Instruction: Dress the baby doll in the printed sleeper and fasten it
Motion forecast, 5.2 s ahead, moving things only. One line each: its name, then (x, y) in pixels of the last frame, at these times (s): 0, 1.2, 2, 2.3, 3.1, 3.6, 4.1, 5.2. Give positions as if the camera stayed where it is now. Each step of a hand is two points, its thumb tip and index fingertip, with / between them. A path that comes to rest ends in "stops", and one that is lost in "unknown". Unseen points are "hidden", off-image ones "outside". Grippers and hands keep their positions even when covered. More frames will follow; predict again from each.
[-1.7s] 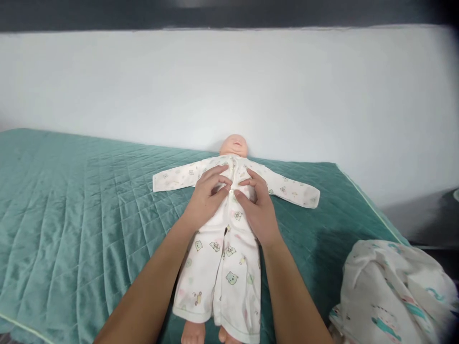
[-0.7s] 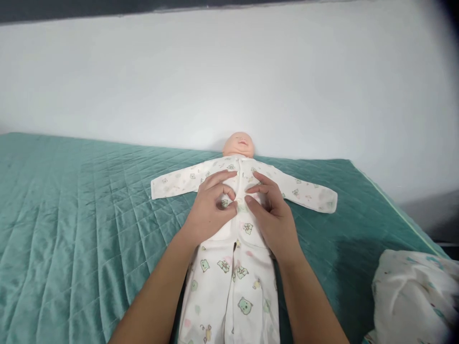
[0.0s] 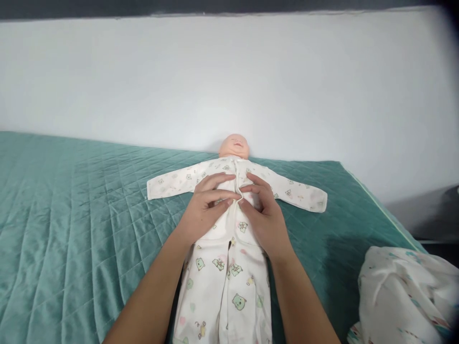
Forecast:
baby doll: (232, 212) (232, 212) (232, 212) (232, 212) (232, 212) (232, 212) (232, 212) (225, 204)
white printed baby shirt: (237, 195) (236, 190) (232, 191) (234, 189) (234, 190) (232, 190) (231, 187) (259, 183)
left hand: (233, 199)/(242, 199) (227, 188)/(220, 190) (201, 182)/(198, 185) (183, 185)/(183, 181) (198, 181)/(196, 167) (197, 179)/(199, 165) (176, 170)/(177, 158) (187, 173)/(194, 164)
right hand: (242, 198)/(242, 192) (251, 191)/(255, 196) (261, 189)/(264, 193) (279, 191)/(283, 190) (266, 185)/(265, 190) (276, 192)/(271, 174) (267, 194)/(267, 175) (207, 173)/(198, 167)

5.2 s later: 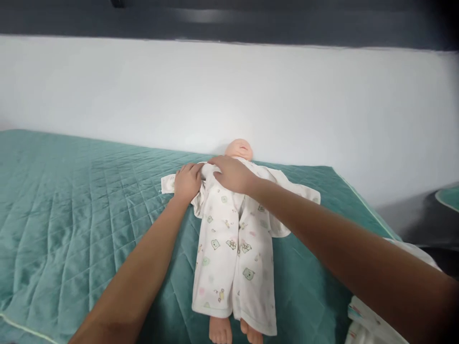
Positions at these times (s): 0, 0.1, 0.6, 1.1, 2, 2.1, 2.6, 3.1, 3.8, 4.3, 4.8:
baby doll: (235, 196) (236, 195) (238, 196) (248, 197) (241, 202) (241, 202) (242, 195) (242, 196) (234, 197) (233, 195) (228, 190)
white printed baby shirt: (262, 182) (266, 180) (200, 195) (205, 197) (203, 199) (203, 199) (278, 207) (287, 203) (293, 211) (290, 208) (288, 204)
left hand: (197, 171)/(203, 164) (197, 171)/(203, 164) (196, 168)/(202, 164) (188, 177)/(195, 171) (198, 176)/(200, 169) (198, 177)/(199, 169) (189, 176)/(189, 170) (218, 174)/(219, 165) (272, 185)/(271, 174) (271, 183)/(270, 180) (266, 176)/(269, 170)
right hand: (218, 171)/(209, 165) (210, 172)/(206, 168) (204, 175)/(206, 170) (217, 168)/(216, 162) (209, 175)/(208, 169) (208, 176)/(208, 169) (266, 176)/(262, 170) (283, 185)/(278, 176) (286, 183)/(282, 178) (287, 184)/(286, 181) (294, 182)/(288, 181)

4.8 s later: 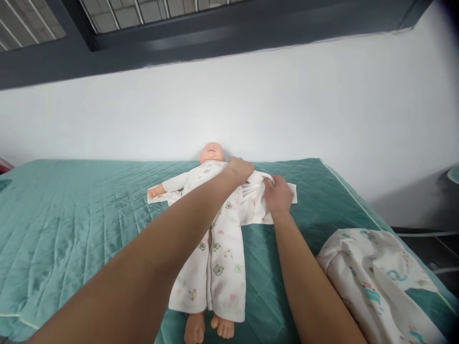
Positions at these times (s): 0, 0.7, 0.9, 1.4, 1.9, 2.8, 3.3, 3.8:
white printed baby pants: (214, 250) (214, 250) (214, 250) (202, 243) (200, 242) (199, 252) (200, 254) (203, 256)
left hand: (243, 176)/(248, 170) (231, 174)/(237, 169) (235, 179)/(240, 172) (205, 165)/(207, 165) (197, 173)/(198, 173) (197, 181)/(198, 187) (189, 188)/(189, 200) (175, 205)/(182, 207)
right hand: (270, 179)/(267, 178) (270, 177)/(272, 175) (276, 175)/(275, 172) (223, 187)/(224, 177) (211, 199)/(216, 176) (196, 200)/(208, 187) (202, 199)/(212, 200) (215, 204)/(222, 204)

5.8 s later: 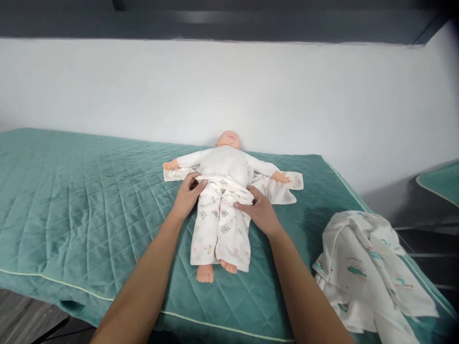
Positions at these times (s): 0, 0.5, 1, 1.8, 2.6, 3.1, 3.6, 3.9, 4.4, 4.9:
white printed baby pants: (222, 222) (222, 225) (223, 237) (221, 242) (220, 264) (219, 271) (221, 339) hidden hidden hidden
left hand: (206, 181)/(203, 178) (203, 186)/(201, 193) (199, 219)/(199, 224) (199, 244)/(202, 237) (216, 300)/(206, 245) (206, 278)/(202, 267) (197, 336)/(206, 286) unknown
right hand: (233, 203)/(238, 192) (235, 201)/(241, 198) (241, 218)/(246, 224) (237, 232)/(239, 231) (226, 289)/(230, 265) (232, 286)/(231, 264) outside/(222, 321) unknown

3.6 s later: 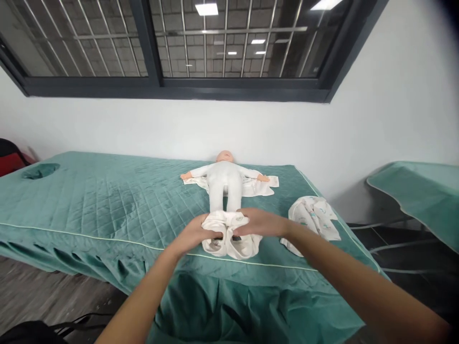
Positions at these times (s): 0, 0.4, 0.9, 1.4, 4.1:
white printed baby pants: (229, 234) (231, 251) (249, 233) (227, 222) (201, 203)
left hand: (219, 236)/(221, 224) (185, 240)/(208, 220) (242, 193)/(231, 189) (206, 155)/(191, 164) (181, 180)/(180, 178)
right hand: (233, 232)/(229, 227) (251, 181)/(253, 210) (254, 136)/(257, 141) (221, 153)/(219, 148) (217, 172)/(223, 173)

